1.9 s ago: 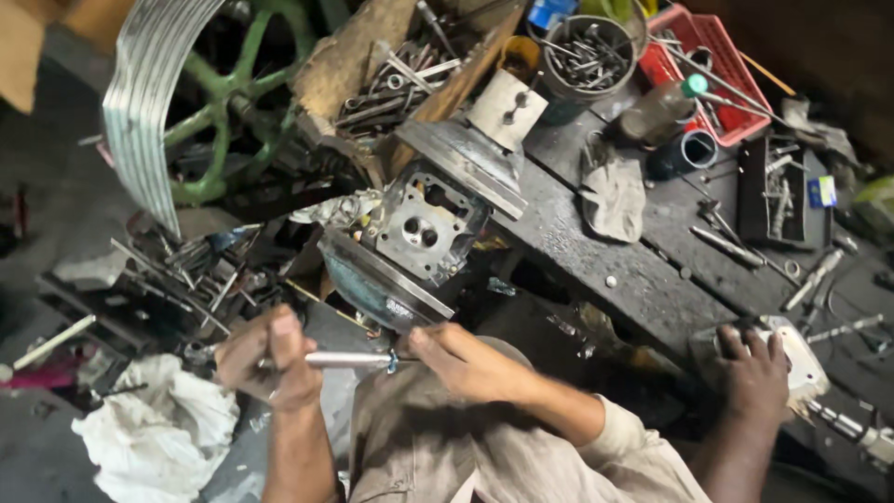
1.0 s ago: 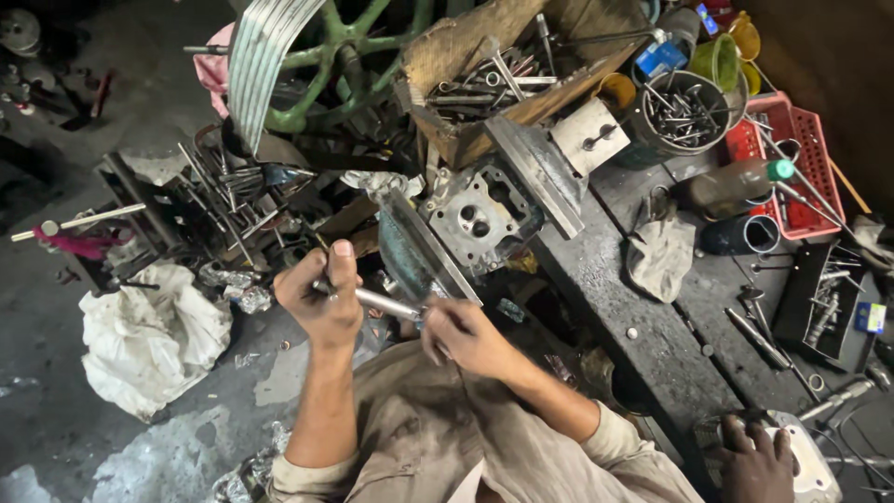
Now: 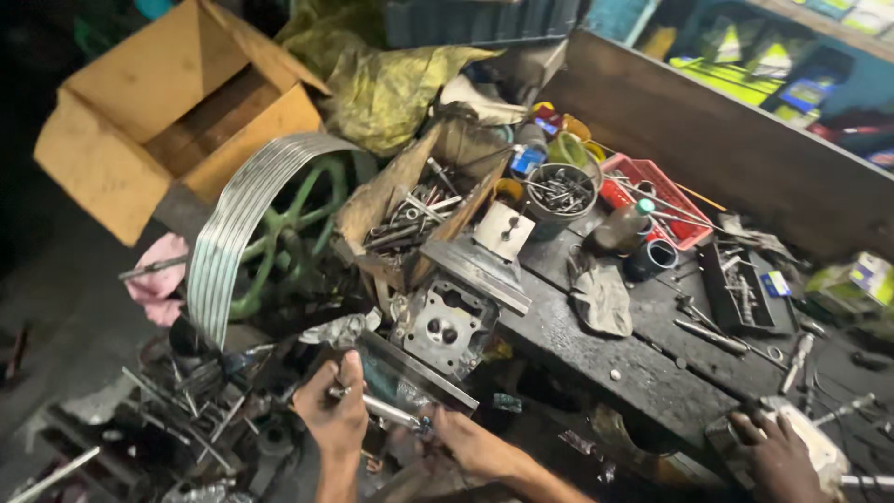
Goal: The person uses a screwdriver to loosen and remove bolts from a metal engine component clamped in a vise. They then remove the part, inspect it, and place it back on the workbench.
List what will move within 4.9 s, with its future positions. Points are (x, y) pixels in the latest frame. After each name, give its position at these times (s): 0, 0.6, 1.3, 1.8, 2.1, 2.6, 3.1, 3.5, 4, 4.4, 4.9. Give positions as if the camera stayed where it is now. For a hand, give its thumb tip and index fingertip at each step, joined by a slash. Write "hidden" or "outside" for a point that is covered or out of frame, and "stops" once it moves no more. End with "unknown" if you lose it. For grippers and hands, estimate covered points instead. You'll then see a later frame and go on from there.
steel T-handle tool: (384, 409) (362, 405) (183, 366) (486, 360) (495, 369) (453, 399) (435, 415) (433, 407) (437, 416) (444, 434) (443, 435)
small blue cutter head: (425, 425) (403, 423) (493, 371) (559, 333) (567, 335) (517, 380) (494, 386) (485, 385) (490, 398) (495, 418) (491, 420)
left hand: (352, 352)/(349, 387) (334, 350)/(330, 382) (183, 425)/(214, 372) (480, 375)/(483, 337) (489, 386)/(493, 349) (473, 408)/(467, 380) (454, 424)/(445, 395) (447, 423)/(441, 392) (448, 428)/(441, 398) (456, 450)/(452, 413) (454, 455)/(450, 417)
right hand: (423, 440)/(409, 425) (405, 428)/(395, 417) (508, 365)/(495, 356) (559, 336)/(557, 317) (563, 343)/(565, 322) (515, 386)/(514, 369) (525, 347)/(496, 383) (498, 354)/(514, 409) (506, 362)/(494, 409) (516, 382)/(507, 435) (505, 388)/(516, 453)

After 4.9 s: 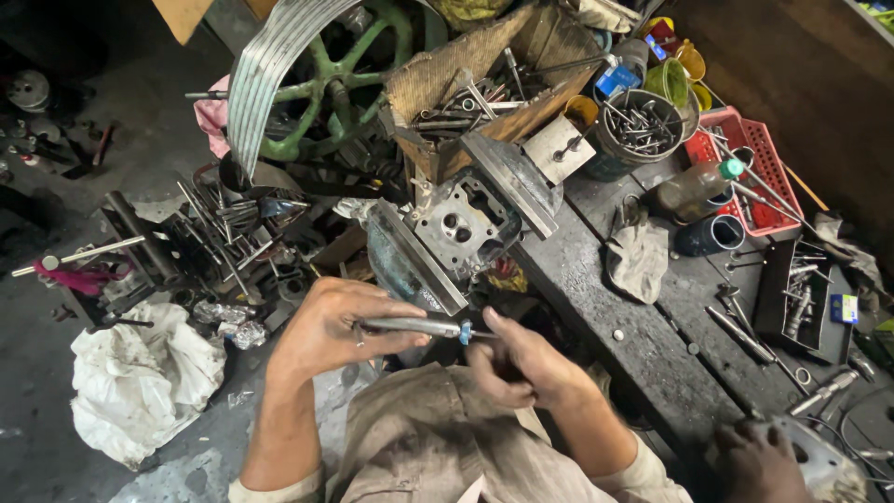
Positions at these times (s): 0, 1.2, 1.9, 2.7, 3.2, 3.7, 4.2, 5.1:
steel T-handle tool: (409, 324) (523, 295) (519, 262) (501, 243) (526, 241) (480, 224) (480, 236) (488, 244)
small blue cutter head: (465, 331) (518, 259) (483, 236) (479, 230) (503, 235) (456, 210) (465, 230) (475, 227)
left hand: (414, 346)/(422, 310) (517, 396)/(510, 348) (370, 238)/(365, 215) (428, 230)/(422, 218) (435, 219)/(428, 205) (465, 242)/(457, 228) (445, 306)/(434, 293) (519, 189)/(510, 182)
right hand: (493, 309)/(482, 373) (527, 329)/(498, 273) (505, 269)/(503, 241) (523, 255)/(499, 224) (516, 248)/(522, 253) (569, 222)/(560, 212) (504, 256)/(504, 248) (558, 249)/(542, 246)

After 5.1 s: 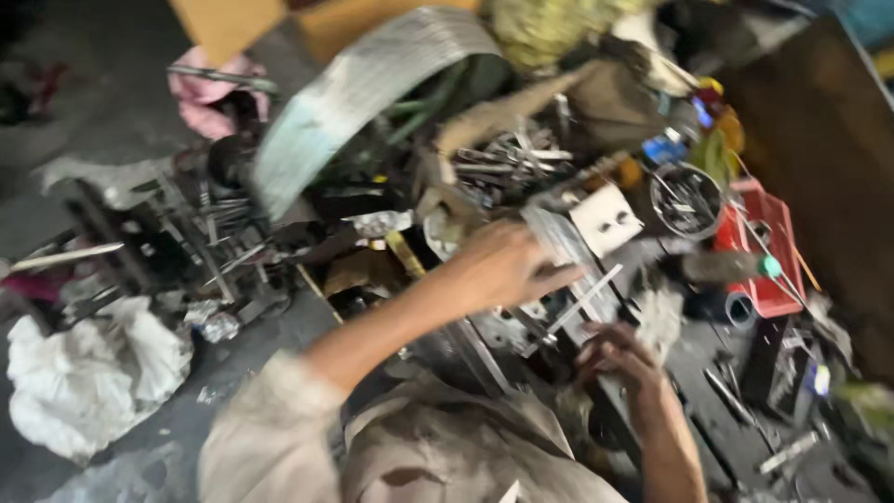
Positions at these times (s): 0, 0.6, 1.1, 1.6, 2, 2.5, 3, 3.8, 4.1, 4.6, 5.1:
steel T-handle tool: (534, 327) (540, 303) (546, 331) (530, 317) (542, 312) (531, 326) (516, 291) (524, 320) (514, 315) (543, 314) (549, 320)
small blue cutter head: (515, 296) (522, 293) (514, 293) (506, 293) (526, 299) (502, 299) (505, 278) (498, 296) (496, 295) (527, 302) (519, 307)
left hand: (581, 280)/(564, 259) (503, 368)/(485, 323) (643, 310)/(665, 257) (498, 370)/(484, 371) (505, 341)/(494, 295) (613, 289)/(611, 256) (475, 353)/(464, 314) (588, 269)/(541, 269) (473, 360)/(456, 372) (595, 257)/(594, 211) (544, 312)/(517, 314)
right hand: (605, 343)/(584, 329) (557, 354)/(564, 341) (558, 317)/(534, 315) (562, 343)/(542, 297) (555, 358)/(548, 330) (578, 334)/(555, 333) (542, 337)/(539, 318) (606, 330)/(589, 311) (530, 347)/(516, 302) (536, 324)/(535, 336) (614, 330)/(622, 288)

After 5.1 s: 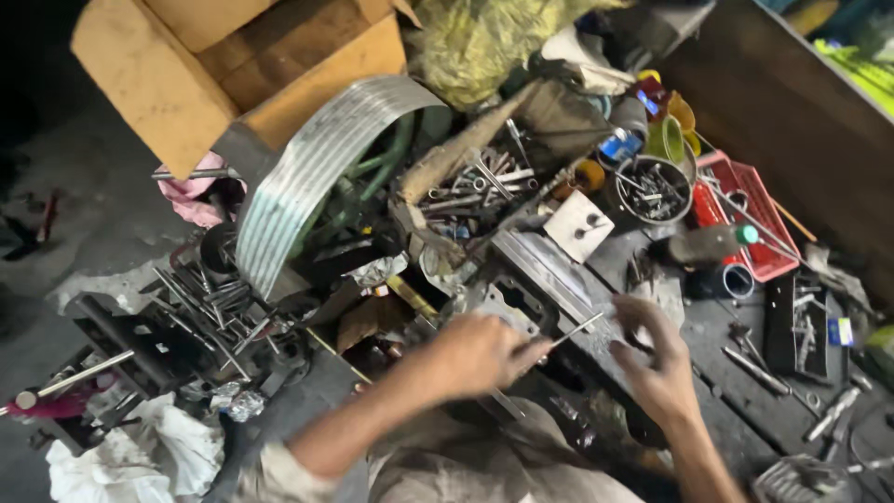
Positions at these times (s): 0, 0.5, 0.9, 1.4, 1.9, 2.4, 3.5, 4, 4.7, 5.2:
steel T-handle tool: (545, 348) (521, 358) (536, 358) (507, 339) (544, 361) (522, 367) (526, 349) (503, 339) (528, 360) (506, 336)
small blue cutter head: (515, 337) (507, 347) (495, 334) (480, 318) (525, 349) hidden (498, 331) (484, 327) stops
left hand: (538, 341)/(513, 347) (488, 406)/(458, 363) (615, 326)/(616, 303) (490, 397)/(470, 414) (523, 337)/(512, 282) (542, 323)/(509, 335) (621, 312)/(634, 288) (461, 417)/(458, 399) (639, 308)/(644, 283) (477, 433)/(472, 428)
right hand: (608, 347)/(607, 303) (543, 396)/(542, 371) (540, 350)/(526, 354) (548, 366)/(514, 321) (551, 381)/(559, 377) (573, 360)/(559, 341) (552, 356)/(532, 352) (539, 373)/(539, 363) (543, 344)/(522, 344) (540, 360)/(504, 316)

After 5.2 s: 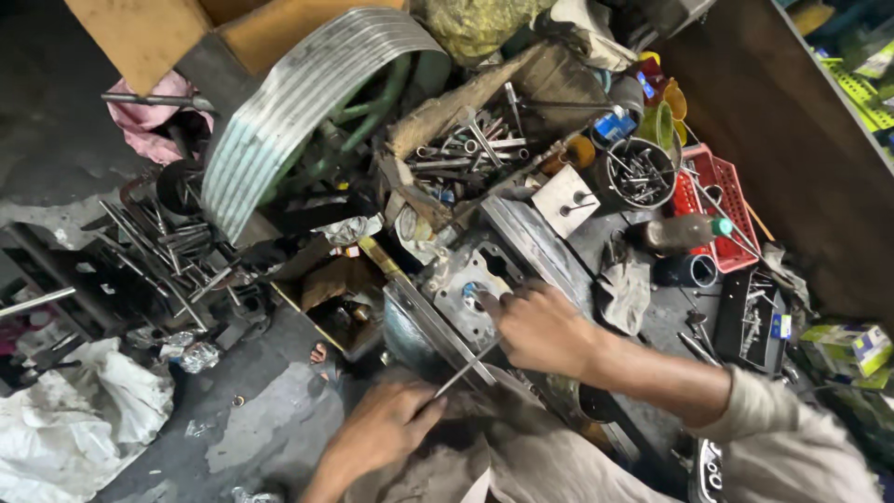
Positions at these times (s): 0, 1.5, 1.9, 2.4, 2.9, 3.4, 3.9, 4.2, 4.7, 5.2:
steel T-handle tool: (490, 307) (412, 375) (267, 382) (309, 389) (327, 400) (291, 379) (243, 363) (251, 331) (303, 338) (331, 442)
small blue cutter head: (471, 292) (398, 335) (259, 356) (305, 358) (319, 375) (282, 355) (235, 341) (249, 306) (311, 314) (368, 427)
grey rag: (624, 291) (624, 291) (619, 304) (624, 311) (587, 390) (518, 314) (570, 320) (490, 319) (488, 305) (551, 383)
left hand: (450, 401)/(444, 395) (432, 403)/(418, 342) (285, 400)/(269, 372) (330, 400)/(308, 386) (350, 406)/(328, 397) (312, 400)/(293, 384) (259, 378)/(244, 361) (259, 351)/(248, 332) (307, 356)/(304, 333) (340, 460)/(347, 432)
right hand: (522, 334)/(490, 287) (437, 459)/(429, 426) (603, 315)/(648, 303) (659, 322)/(654, 315) (560, 391)/(550, 346) (491, 332)/(467, 307) (540, 313)/(512, 290) (490, 328)/(475, 284) (480, 316)/(484, 290) (572, 392)/(585, 353)

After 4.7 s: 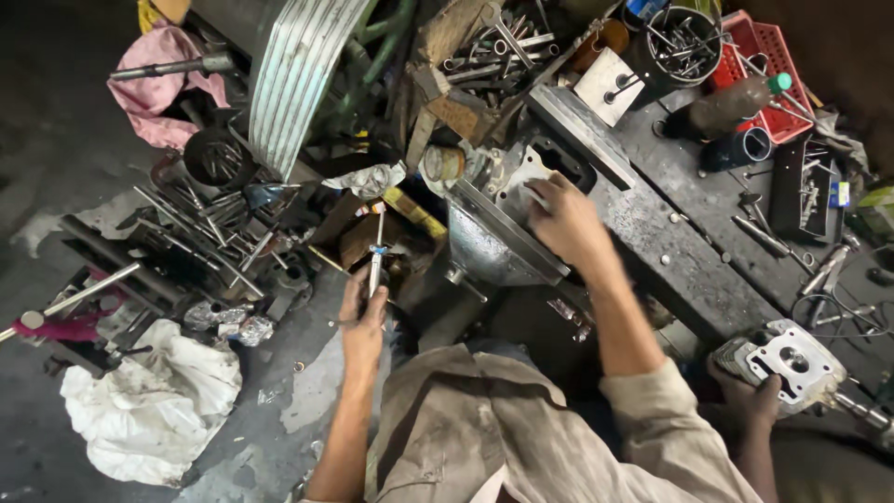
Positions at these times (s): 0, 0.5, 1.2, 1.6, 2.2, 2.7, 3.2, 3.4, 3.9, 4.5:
steel T-handle tool: (374, 275) (424, 365) (465, 423) (496, 421) (563, 330) (608, 211) (638, 184) stops
small blue cutter head: (379, 249) (456, 344) hidden hidden hidden hidden hidden hidden hidden hidden
grey rag: (548, 207) (631, 265) (500, 408) (479, 391) (557, 314) (686, 349) (722, 249) (723, 221) stops
engine valve: (610, 96) (610, 96) (610, 96) (610, 96) (610, 96) (610, 96) (610, 96) (610, 96) (661, 84) (535, 196)
left hand: (384, 289)/(375, 268) (438, 377)/(437, 352) (467, 441)/(472, 375) (513, 426)/(490, 399) (565, 316)/(562, 307) (615, 195)/(606, 203) (675, 220)/(668, 196) (621, 296)/(625, 283) (404, 314)/(417, 312) (455, 179)/(448, 188)
right hand: (544, 215)/(543, 190) (660, 259)/(664, 222) (499, 444)/(504, 398) (503, 421)/(478, 379) (565, 339)/(571, 318) (727, 352)/(743, 346) (769, 286)/(744, 269) (696, 201)/(703, 178) (667, 95)/(666, 102) (551, 193)/(561, 204)

